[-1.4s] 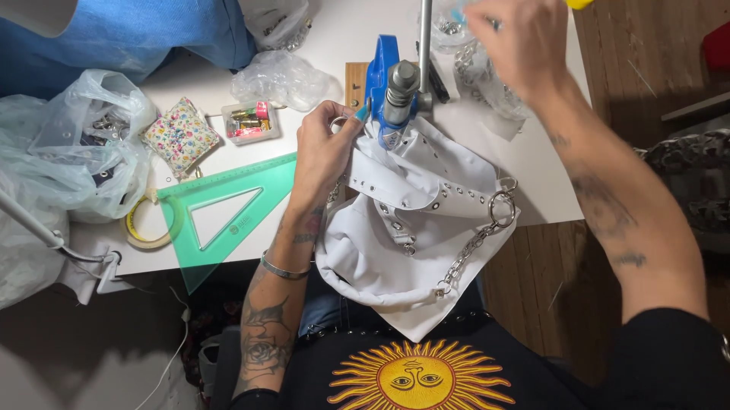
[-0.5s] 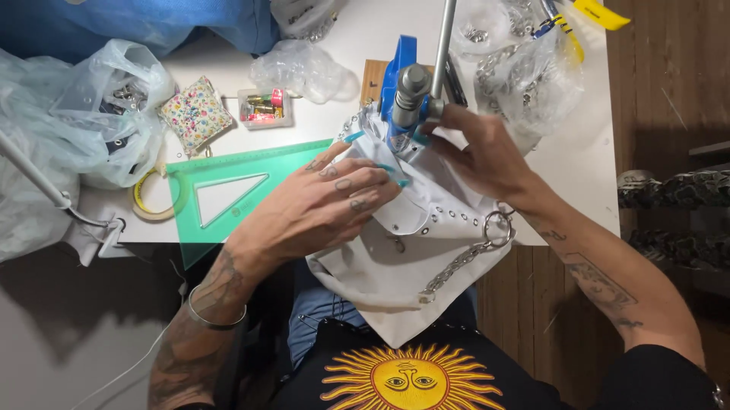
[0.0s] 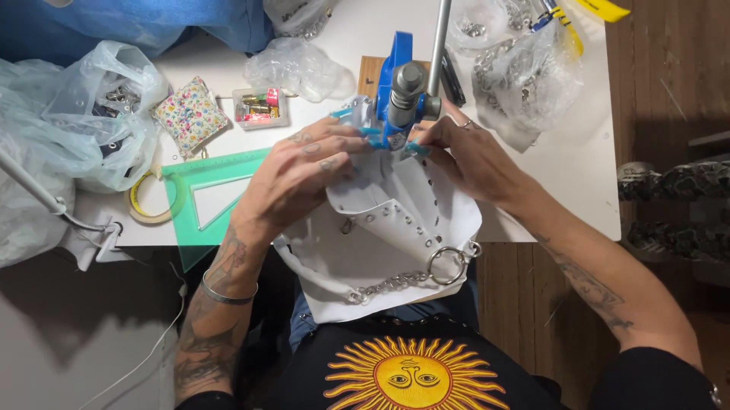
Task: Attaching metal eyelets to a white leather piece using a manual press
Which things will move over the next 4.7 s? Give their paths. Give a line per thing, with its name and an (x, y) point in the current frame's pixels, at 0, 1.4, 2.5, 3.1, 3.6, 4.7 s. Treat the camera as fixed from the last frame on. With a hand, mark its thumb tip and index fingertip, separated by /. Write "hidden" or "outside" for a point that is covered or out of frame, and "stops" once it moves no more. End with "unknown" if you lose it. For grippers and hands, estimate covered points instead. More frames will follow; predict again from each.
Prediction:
white leather bag with chain strap: (386, 228) (380, 225) (374, 225) (366, 224) (369, 224) (367, 216)
left hand: (354, 161)/(348, 170) (342, 139)/(343, 165) (355, 146)/(341, 159) (343, 146)/(339, 166) (335, 148)/(347, 149) (355, 151)/(320, 151)
right hand: (429, 147)/(430, 143) (510, 6)/(520, 24) (425, 162)/(422, 152) (405, 150)/(401, 150) (412, 156)/(406, 154) (427, 179)/(430, 178)

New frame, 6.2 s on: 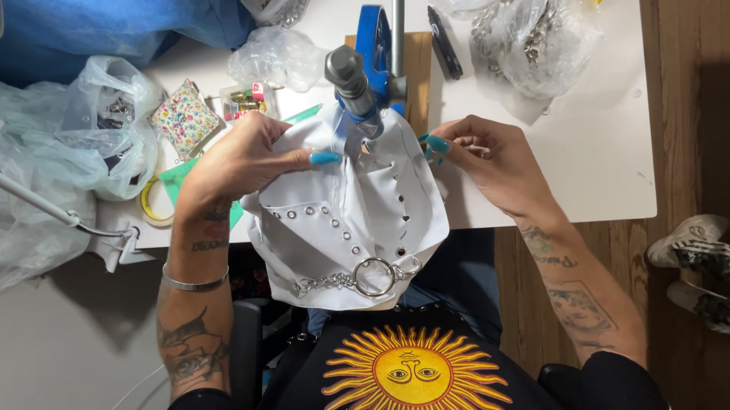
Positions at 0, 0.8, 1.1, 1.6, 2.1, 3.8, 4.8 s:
white leather bag with chain strap: (348, 211) (277, 277) (282, 322) (347, 403) (380, 344) (370, 356) (366, 346)
small metal eyelet ring: (427, 145) (462, 118) (461, 120) stops
left hand: (313, 162)/(298, 168) (214, 297)/(209, 287) (219, 347)/(210, 330) outside (356, 403)/(341, 393) outside outside
right hand: (426, 143)/(426, 142) (467, 138)/(468, 119) (416, 280)/(408, 189) (438, 355)/(452, 348) (465, 341)/(469, 359) outside/(447, 392) (426, 394)/(452, 377)

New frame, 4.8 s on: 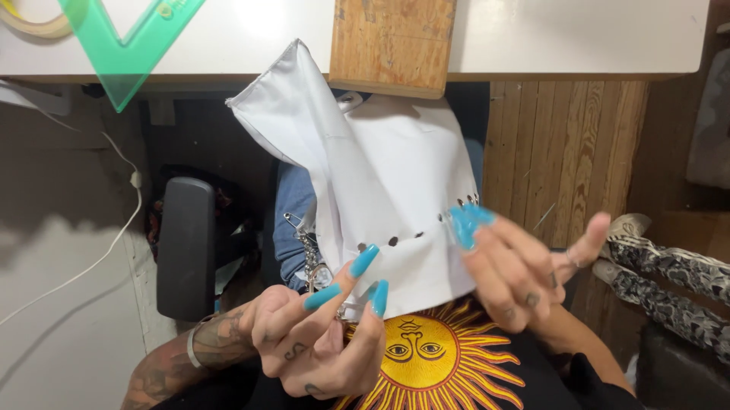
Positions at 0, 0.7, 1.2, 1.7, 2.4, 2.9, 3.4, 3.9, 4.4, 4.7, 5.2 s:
white leather bag with chain strap: (382, 194) (396, 235) (416, 262) (402, 273) (415, 189) (406, 73) (404, 33) (409, 39) (416, 70) (409, 45) (370, 42)
left hand: (343, 327)/(373, 305) (253, 255)/(300, 176) (322, 203)/(281, 205) (308, 196)/(318, 215) (359, 133)/(353, 116) outside outside outside outside outside outside
right hand: (441, 266)/(480, 240) (475, 163)/(422, 151) (461, 195)/(468, 204) (450, 209)/(444, 197) (469, 137)/(484, 139) outside outside outside outside outside outside

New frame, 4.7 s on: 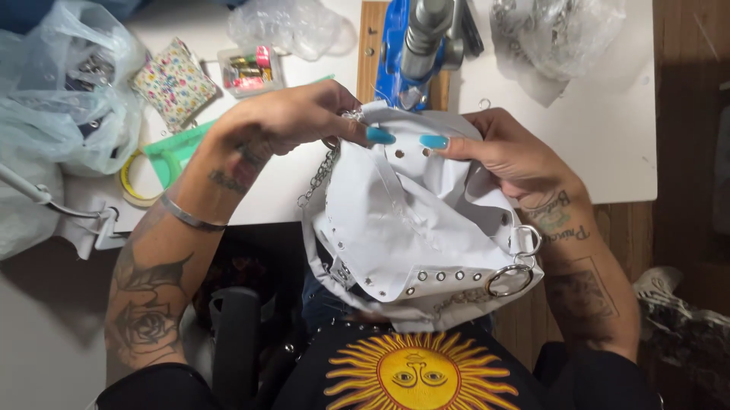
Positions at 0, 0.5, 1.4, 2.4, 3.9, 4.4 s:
white leather bag with chain strap: (416, 222) (388, 214) (371, 225) (393, 211) (410, 177) (406, 178)
left hand: (372, 141)/(364, 148) (353, 127)/(346, 131) (351, 121)/(356, 127) (363, 102)/(362, 110) (373, 96)/(378, 99) (378, 89)/(368, 97)
right hand: (433, 146)/(434, 150) (414, 145)/(407, 144) (434, 111)/(404, 116) (441, 99)/(436, 132) (448, 103)/(431, 105) (448, 99)/(434, 98)

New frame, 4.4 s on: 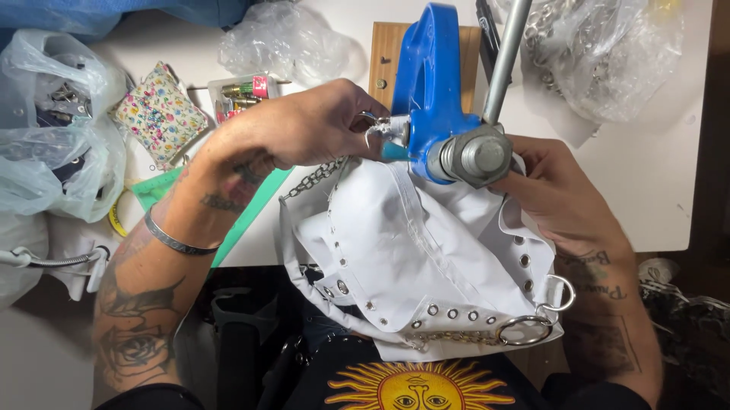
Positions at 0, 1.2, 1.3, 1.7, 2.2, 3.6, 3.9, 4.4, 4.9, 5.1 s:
white leather bag with chain strap: (422, 256) (433, 248) (429, 246) (424, 252) (414, 257) (412, 259) stops
small metal eyelet ring: (511, 142) (511, 142) (511, 140) hidden hidden (521, 200) (452, 170) hidden hidden hidden
left hand: (393, 152)/(380, 159) (400, 160)/(419, 147) (395, 158)/(418, 140) (396, 150)/(378, 154) (383, 147)/(359, 145) (371, 152)/(368, 149) (373, 153)/(369, 143) (375, 153)/(364, 151) (373, 152)/(353, 152) (377, 151)/(362, 151)
right hand: (474, 171)/(456, 160) (535, 189)/(572, 157) (515, 187)/(528, 141) (551, 254)/(546, 252) (624, 187)/(638, 175) (504, 231)/(506, 194) (439, 203)/(445, 169) (404, 195)/(399, 173) (414, 194)/(399, 163) (412, 198)/(398, 176)

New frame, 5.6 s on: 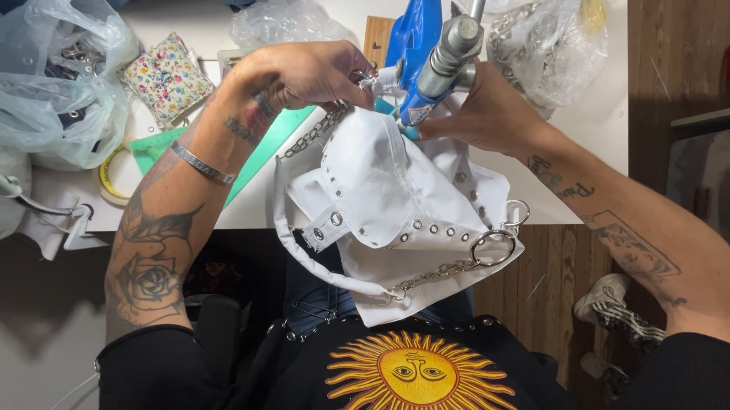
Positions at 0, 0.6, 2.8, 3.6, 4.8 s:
metal press lever with blue grip: (477, 9) (477, 9) (567, 5) (507, 141) hidden
left hand: (376, 107)/(358, 103) (378, 108)/(374, 108) stops
right hand: (413, 129)/(406, 106) (408, 134)/(406, 107) outside (602, 395)/(566, 327) unknown

